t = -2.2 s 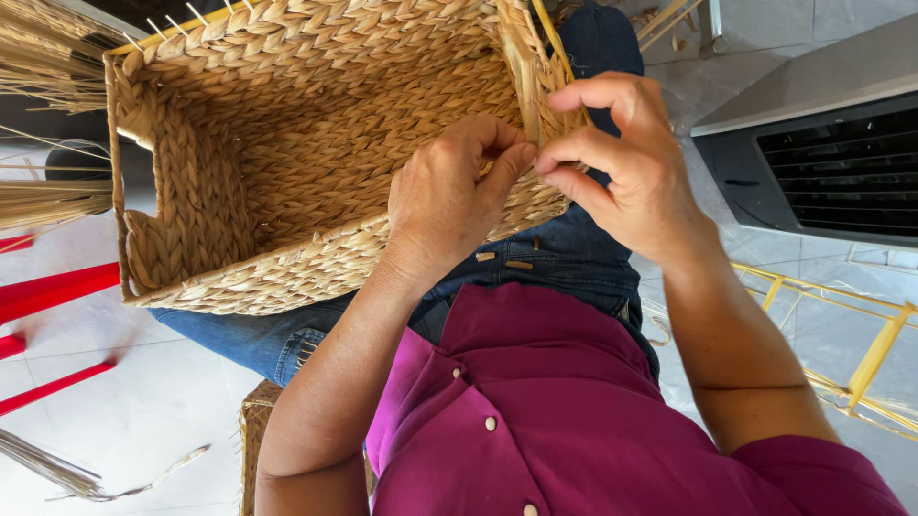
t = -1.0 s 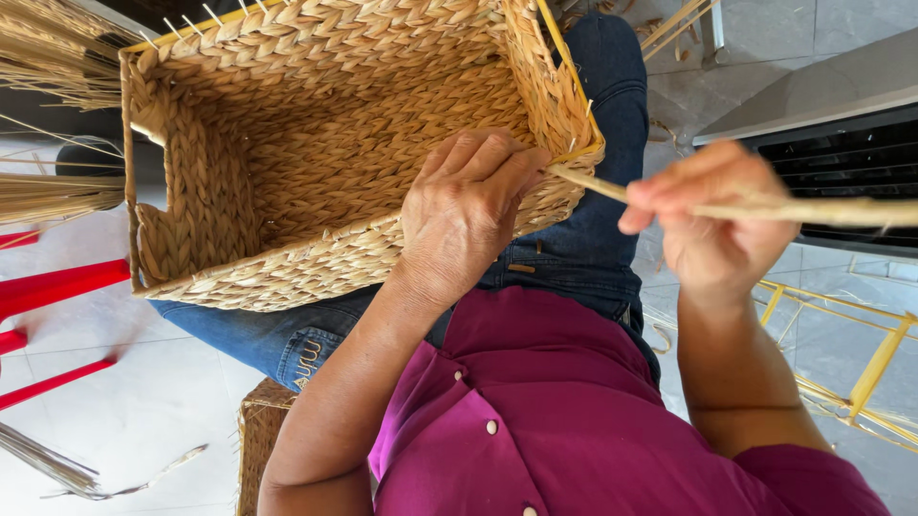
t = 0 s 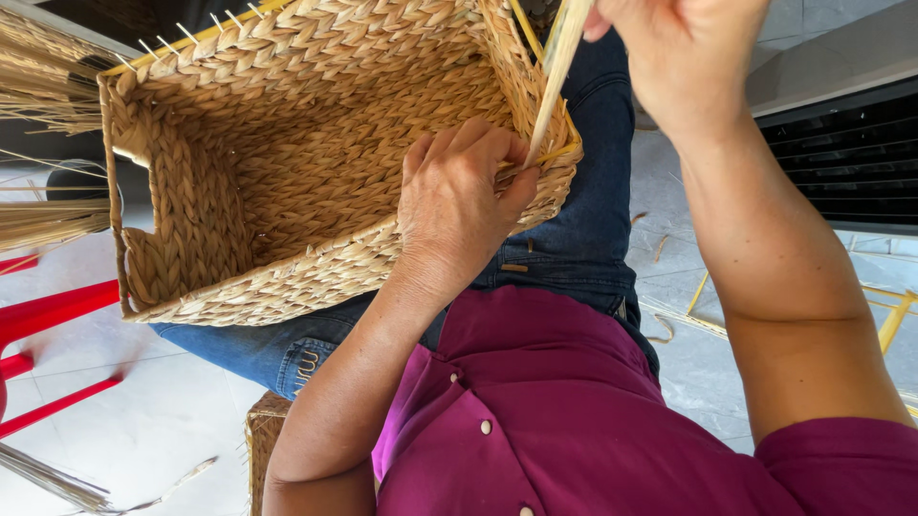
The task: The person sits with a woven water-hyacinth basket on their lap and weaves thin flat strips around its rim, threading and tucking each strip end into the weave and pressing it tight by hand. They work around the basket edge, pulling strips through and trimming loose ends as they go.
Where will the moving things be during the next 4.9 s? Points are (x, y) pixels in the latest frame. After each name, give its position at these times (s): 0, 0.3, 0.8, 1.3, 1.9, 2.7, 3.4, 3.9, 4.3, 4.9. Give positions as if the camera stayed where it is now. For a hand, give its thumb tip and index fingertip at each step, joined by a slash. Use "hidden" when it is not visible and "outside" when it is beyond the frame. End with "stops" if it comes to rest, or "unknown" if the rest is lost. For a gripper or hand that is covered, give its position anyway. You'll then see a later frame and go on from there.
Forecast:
thin flat water-hyacinth strip: (559, 72) (538, 75) (507, 84) (560, 177) (723, 151) hidden hidden (541, 86) (534, 83) (528, 98)
left hand: (529, 174)/(516, 161) (526, 173)/(503, 156) (530, 168)/(518, 152) (525, 154)/(509, 158) (529, 159)/(519, 145) (540, 148)/(530, 143) (547, 167)/(524, 155) (540, 169)/(526, 147) (530, 146)/(523, 157) (532, 143)/(519, 156)
right hand: outside/(584, 8) outside/(532, 19) (539, 55)/(531, 50) (596, 199)/(614, 197) (649, 172)/(632, 169) unknown

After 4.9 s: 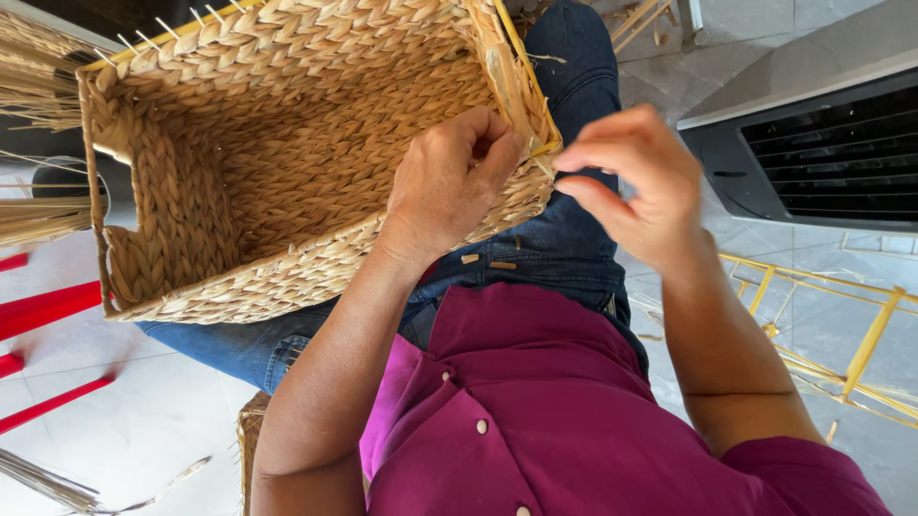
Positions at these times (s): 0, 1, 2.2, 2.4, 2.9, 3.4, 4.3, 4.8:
thin flat water-hyacinth strip: (511, 93) (604, 275) (560, 74) (549, 76) (527, 86) (524, 79) (689, 199) (605, 71)
left hand: (515, 138)/(503, 152) (515, 138)/(499, 151) (532, 158)/(520, 149) (528, 165)/(518, 151) (531, 170)/(508, 140) (541, 131)/(517, 139) (541, 134)/(515, 132) (530, 167)/(526, 148)
right hand: (561, 178)/(574, 163) (555, 194)/(549, 179) outside/(585, 14) outside/(553, 15) (507, 38)/(501, 53) (552, 156)/(566, 132) (662, 188)/(634, 176) (677, 0)/(659, 8)

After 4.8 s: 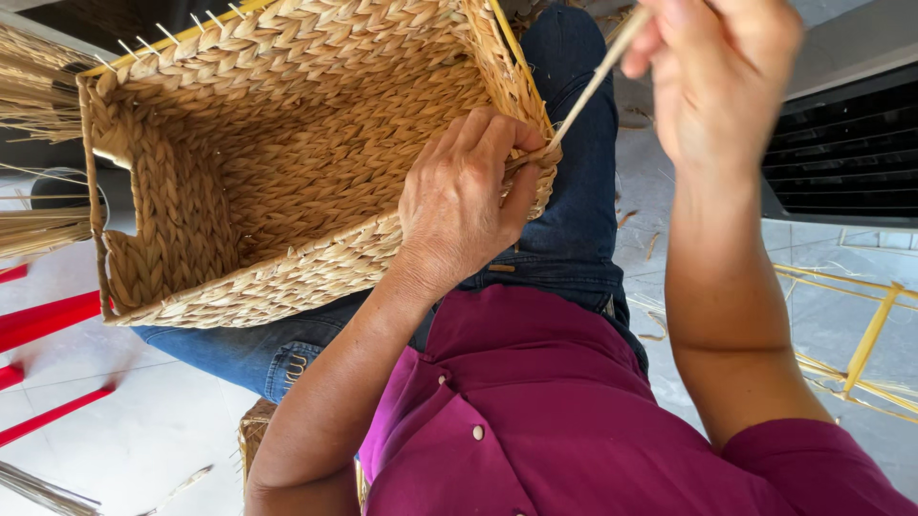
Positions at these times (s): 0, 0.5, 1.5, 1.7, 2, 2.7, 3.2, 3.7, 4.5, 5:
woven water-hyacinth basket: (313, 158) (307, 160) (312, 163) (313, 156) (313, 161) (312, 162) (310, 164) (315, 172) (298, 199) (435, 185)
thin flat water-hyacinth strip: (602, 72) (585, 74) (549, 90) (549, 86) (615, 182) (691, 171) (649, 121) (640, 98) (682, 151) (544, 279)
left hand: (530, 168)/(525, 149) (535, 164)/(525, 154) (557, 140)/(533, 139) (552, 129)/(530, 129) (553, 136)/(530, 143) (538, 172)/(528, 150) (534, 174)/(516, 153) (423, 168)/(388, 205) (574, 228)/(536, 227) (419, 323)/(391, 324)
right hand: (673, 1)/(655, 9) outside (568, 161)/(584, 142) (543, 157)/(563, 151) (703, 217)/(719, 197) (719, 183)/(674, 216) (692, 97)/(662, 131) (667, 67)/(647, 109) (793, 60)/(687, 3) (754, 52)/(698, 64)

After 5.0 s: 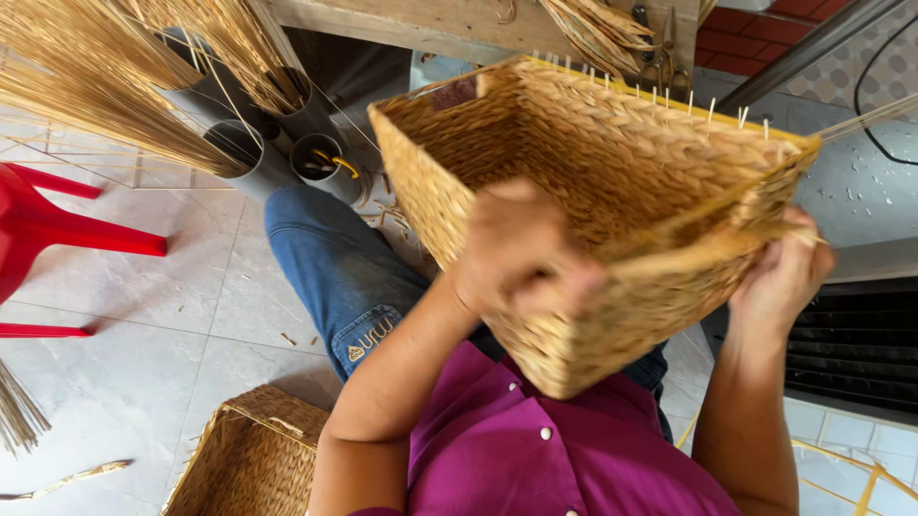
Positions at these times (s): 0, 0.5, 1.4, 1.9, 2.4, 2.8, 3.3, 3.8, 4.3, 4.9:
woven water-hyacinth basket: (581, 215) (550, 222) (544, 184) (540, 190) stops
thin flat water-hyacinth strip: (717, 247) (556, 323) (523, 295) (495, 263) (478, 234) (463, 218) (450, 221) (451, 216) (445, 227) (448, 237)
left hand: (603, 266)/(565, 271) (448, 290)/(448, 270) (447, 256)/(443, 249) (456, 270)/(443, 258) (459, 273)/(444, 250) (459, 271)/(444, 255) (445, 283)/(431, 259) (463, 274)/(432, 258) (456, 279)/(433, 263) (460, 280)/(416, 263)
right hand: (807, 209)/(763, 211) (744, 283)/(712, 276) (709, 252)/(700, 250) (518, 287)/(501, 262) (510, 209)/(495, 194) (466, 189)/(458, 186) (454, 196)/(446, 189) (458, 183)/(444, 178) (449, 196)/(436, 194) (440, 228)/(432, 233)

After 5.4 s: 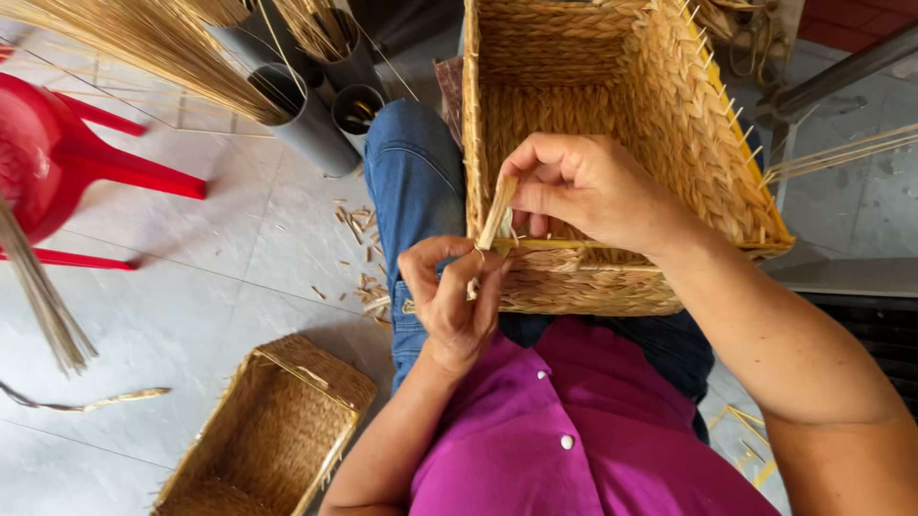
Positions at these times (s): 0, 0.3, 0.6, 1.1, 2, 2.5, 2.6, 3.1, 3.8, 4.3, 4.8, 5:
woven water-hyacinth basket: (610, 151) (609, 168) (613, 164) (609, 161) (604, 147) (614, 164) (611, 168) (609, 170) (608, 173) (605, 177) stops
thin flat water-hyacinth strip: (498, 211) (498, 217) (509, 218) (502, 331) (513, 169) (515, 199) (515, 203) (507, 206) (517, 207) (509, 204) (517, 226) (517, 212)
left hand: (500, 258)/(486, 259) (467, 278)/(450, 247) (483, 245)/(475, 241) (489, 255)/(486, 238) (501, 243)/(492, 227) (497, 259)/(490, 237) (499, 263)/(493, 241) (499, 255)/(481, 234) (503, 262)/(493, 240) (491, 247)/(484, 233) (492, 258)/(480, 238) (499, 256)/(486, 235)
right hand: (508, 195)/(501, 189) (530, 221)/(530, 197) (507, 259)/(501, 253) (512, 392)/(503, 382) (528, 122)/(499, 115) (516, 194)/(497, 182) (518, 202)/(499, 187) (509, 213)/(488, 198) (513, 223)/(490, 205) (508, 238)/(487, 212) (509, 245)/(503, 227) (506, 229)/(491, 215)

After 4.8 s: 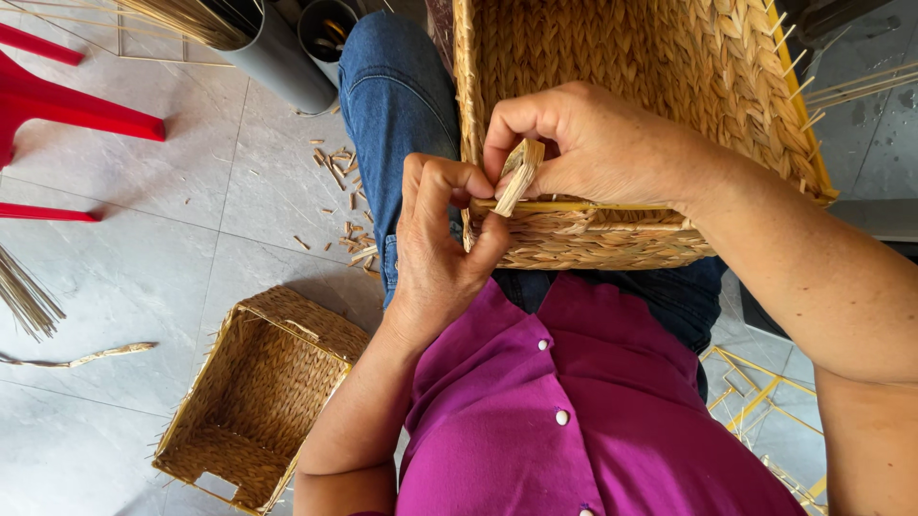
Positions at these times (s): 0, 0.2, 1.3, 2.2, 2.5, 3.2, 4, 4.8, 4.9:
woven water-hyacinth basket: (628, 115) (627, 116) (632, 108) (631, 89) (629, 86) (636, 89) (633, 106) stops
thin flat water-hyacinth strip: (519, 172) (521, 156) (523, 166) (525, 247) (552, 260) (525, 131) (543, 171) (532, 163) (533, 162)
left hand: (491, 210)/(478, 188) (500, 208)/(485, 185) (504, 204)/(494, 187) (502, 176)/(486, 170) (502, 199)/(506, 183) (518, 175)/(519, 178) (518, 215)/(508, 194) (501, 185)/(503, 187) (505, 187)/(505, 191)
right hand: (510, 194)/(503, 174) (508, 177)/(491, 160) (518, 196)/(503, 194) (542, 331)/(549, 324) (605, 351)/(616, 340) (521, 83)/(485, 60) (540, 167)/(531, 159) (552, 178)/(556, 142) (563, 204)/(574, 156)

